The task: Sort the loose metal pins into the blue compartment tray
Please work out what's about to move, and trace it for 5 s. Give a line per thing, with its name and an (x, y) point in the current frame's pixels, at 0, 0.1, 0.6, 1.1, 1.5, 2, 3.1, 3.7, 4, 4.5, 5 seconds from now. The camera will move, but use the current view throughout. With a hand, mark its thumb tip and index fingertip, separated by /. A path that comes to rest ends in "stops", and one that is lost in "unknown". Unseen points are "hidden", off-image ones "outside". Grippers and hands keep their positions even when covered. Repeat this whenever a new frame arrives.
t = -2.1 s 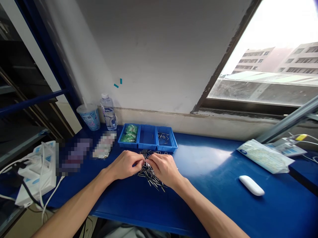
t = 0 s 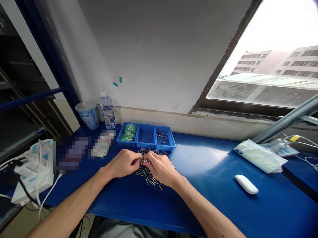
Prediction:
thin metal pin: (143, 159) (143, 158) (144, 159) (152, 152) hidden hidden hidden hidden hidden hidden hidden
left hand: (139, 160)/(136, 167) (139, 160)/(136, 167) (140, 161)/(138, 167) (139, 158)/(140, 160) (135, 162)/(135, 162) (137, 162)/(136, 165) (139, 165)/(138, 165) (138, 163)/(137, 166) (138, 162)/(139, 165) (137, 163)/(138, 165) (136, 161)/(136, 164)
right hand: (144, 160)/(145, 161) (145, 159)/(145, 161) (145, 160)/(145, 160) (158, 152)/(154, 155) (154, 148)/(153, 152) (146, 160)/(149, 167) (145, 164)/(145, 165) stops

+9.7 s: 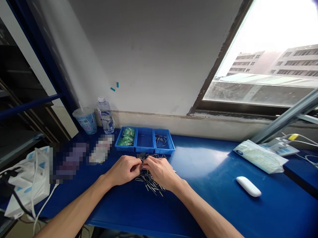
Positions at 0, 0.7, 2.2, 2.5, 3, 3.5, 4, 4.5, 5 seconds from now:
thin metal pin: (142, 165) (142, 164) (142, 164) (142, 164) (142, 165) (142, 165) (144, 164) (163, 151) hidden
left hand: (139, 166)/(136, 172) (139, 164)/(138, 170) (139, 164)/(139, 170) (139, 164)/(139, 171) (139, 166)/(140, 172) (139, 166)/(137, 173) (141, 166)/(144, 170) (140, 160)/(141, 163) (138, 168)/(138, 169)
right hand: (144, 164)/(145, 167) (143, 163)/(144, 163) (144, 164)/(143, 164) (144, 163)/(144, 166) (144, 165)/(147, 171) (144, 164)/(147, 171) (145, 164)/(148, 172) (168, 155)/(162, 153) (155, 148)/(152, 144)

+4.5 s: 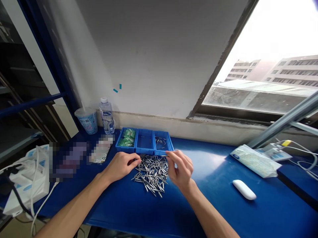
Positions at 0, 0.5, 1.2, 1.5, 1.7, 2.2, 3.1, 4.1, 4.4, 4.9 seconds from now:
left hand: (141, 161)/(141, 164) (137, 169)/(137, 170) (139, 164)/(137, 168) (140, 164)/(138, 167) (138, 163)/(141, 165) (138, 165)/(135, 171) stops
right hand: (168, 157)/(163, 155) (156, 150)/(152, 146) (141, 166)/(141, 166) (143, 165)/(142, 167) (145, 163)/(143, 166) (145, 163)/(143, 166) (144, 165)/(144, 168) (143, 166)/(145, 170) (144, 164)/(143, 167) (144, 163)/(145, 167)

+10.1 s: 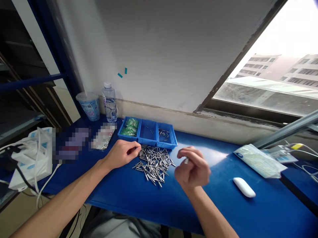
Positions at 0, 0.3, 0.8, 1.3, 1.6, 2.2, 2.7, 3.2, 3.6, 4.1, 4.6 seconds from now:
left hand: (140, 148)/(140, 153) (143, 151)/(144, 153) (138, 150)/(141, 149) (139, 150)/(140, 150) (141, 149)/(141, 150) (143, 152)/(143, 153) (142, 153)/(144, 155) (141, 154)/(142, 160) (140, 155)/(138, 161) (139, 156)/(135, 162) (139, 155)/(135, 162)
right hand: (184, 158)/(176, 152) (171, 135)/(168, 132) (146, 157)/(147, 162) (148, 156)/(148, 160) (148, 155)/(147, 158) (148, 155)/(146, 157) (150, 153)/(147, 154) (149, 153)/(146, 155) (145, 157)/(145, 154) (148, 154)/(148, 157) (148, 154)/(147, 156)

